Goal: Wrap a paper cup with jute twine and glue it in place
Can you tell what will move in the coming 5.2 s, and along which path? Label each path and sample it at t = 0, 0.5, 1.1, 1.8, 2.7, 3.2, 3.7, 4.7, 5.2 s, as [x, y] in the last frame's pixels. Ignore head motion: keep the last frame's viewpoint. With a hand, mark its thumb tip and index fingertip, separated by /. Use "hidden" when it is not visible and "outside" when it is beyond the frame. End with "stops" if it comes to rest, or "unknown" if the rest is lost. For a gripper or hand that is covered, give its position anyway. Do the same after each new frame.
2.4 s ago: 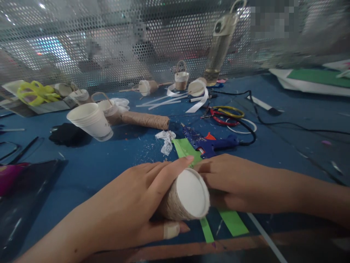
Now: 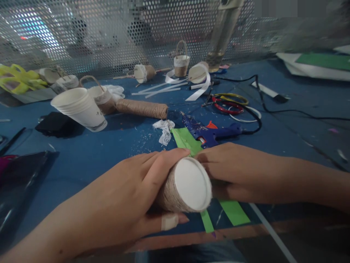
twine-wrapped paper cup: [185, 186] [186, 187] [188, 189] [188, 189] [188, 190] [187, 193] [187, 189] [162, 157] [164, 160]
left hand: [184, 215]/[188, 156] [183, 215]/[188, 158] [182, 213]/[188, 157] [187, 210]/[200, 158] [175, 198]/[193, 161] [165, 194]/[196, 165] [168, 196]/[189, 163] [181, 166]/[175, 133] [183, 174]/[176, 136]
right hand: [195, 188]/[194, 184] [195, 191]/[194, 184] [198, 191]/[196, 184] [196, 188]/[193, 184] [202, 186]/[197, 185] [200, 183]/[198, 188] [200, 178]/[203, 187] [196, 175]/[200, 180] [198, 176]/[199, 180]

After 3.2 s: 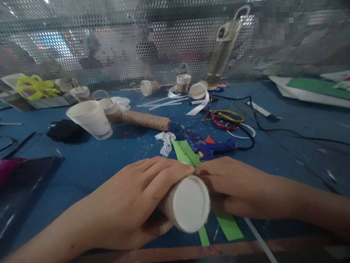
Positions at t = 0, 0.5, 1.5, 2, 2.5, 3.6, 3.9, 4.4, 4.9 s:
twine-wrapped paper cup: [186, 204] [186, 201] [165, 169] [166, 172] [170, 177] [172, 178] [172, 176] [172, 177] [185, 194]
left hand: [165, 204]/[194, 178] [168, 206]/[189, 175] [181, 178]/[177, 147] [183, 186]/[177, 150] [184, 200]/[181, 152] [179, 213]/[184, 157] [183, 212]/[185, 155] [179, 202]/[185, 155] [190, 231]/[190, 165]
right hand: [198, 195]/[196, 201] [198, 191]/[201, 199] [194, 187]/[198, 193] [196, 189]/[197, 192] [195, 187]/[194, 188] [192, 186]/[193, 189] [190, 187]/[192, 189] [190, 186]/[193, 189] [191, 193]/[196, 195]

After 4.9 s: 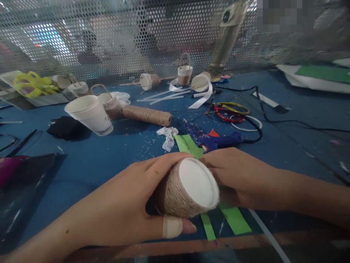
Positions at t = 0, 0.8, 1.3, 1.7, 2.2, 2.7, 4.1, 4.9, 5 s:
twine-wrapped paper cup: [189, 188] [188, 188] [191, 192] [192, 195] [194, 197] [195, 199] [195, 200] stops
left hand: [195, 226]/[194, 160] [188, 223]/[196, 160] [186, 226]/[195, 164] [183, 226]/[197, 164] [180, 224]/[199, 167] [187, 229]/[201, 169] [201, 236]/[200, 166] stops

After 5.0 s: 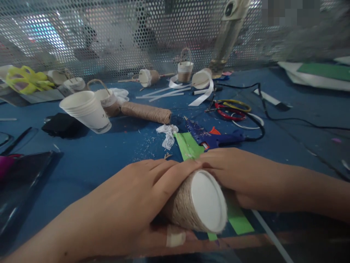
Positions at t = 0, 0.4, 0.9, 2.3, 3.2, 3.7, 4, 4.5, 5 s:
left hand: [201, 238]/[201, 166] [195, 235]/[200, 169] [191, 230]/[200, 166] [188, 226]/[200, 163] [193, 230]/[201, 165] [187, 228]/[199, 166] [192, 230]/[201, 166] [197, 232]/[200, 163] [202, 233]/[203, 166]

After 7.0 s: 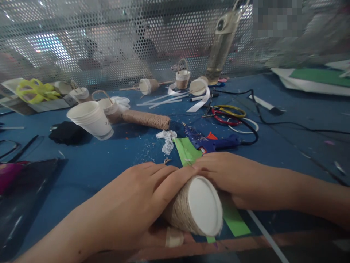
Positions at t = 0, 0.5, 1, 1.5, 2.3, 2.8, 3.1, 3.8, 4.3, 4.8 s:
left hand: [189, 236]/[205, 171] [191, 238]/[200, 171] [187, 234]/[197, 173] [184, 233]/[196, 175] [186, 233]/[196, 170] [185, 240]/[197, 173] [188, 236]/[197, 172] [191, 235]/[195, 174] [198, 232]/[195, 175] [199, 236]/[194, 173]
right hand: [200, 188]/[191, 189] [199, 190]/[194, 192] [196, 192]/[192, 191] [197, 193]/[191, 190] [203, 189]/[192, 189] [202, 189]/[191, 190] [201, 190]/[192, 189] [200, 192]/[192, 190] [197, 195]/[193, 190] [198, 194]/[193, 190]

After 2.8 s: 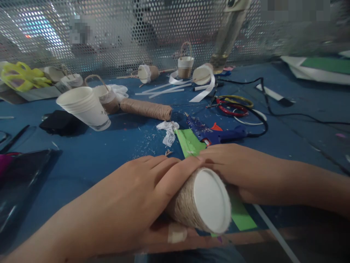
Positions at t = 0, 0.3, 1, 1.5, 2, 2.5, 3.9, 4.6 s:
twine-wrapped paper cup: [200, 201] [201, 201] [201, 202] [202, 202] [201, 203] [201, 201] [197, 199] [190, 193]
left hand: [188, 234]/[203, 165] [191, 230]/[203, 165] [194, 229]/[201, 167] [203, 228]/[200, 168] [205, 233]/[199, 166] [189, 234]/[198, 164] [191, 235]/[204, 163] [190, 232]/[199, 165]
right hand: [204, 182]/[193, 183] [204, 182]/[193, 182] [203, 185]/[194, 183] [199, 188]/[196, 182] [200, 187]/[196, 182] [201, 186]/[193, 183] [198, 189]/[193, 182] [199, 190]/[194, 186]

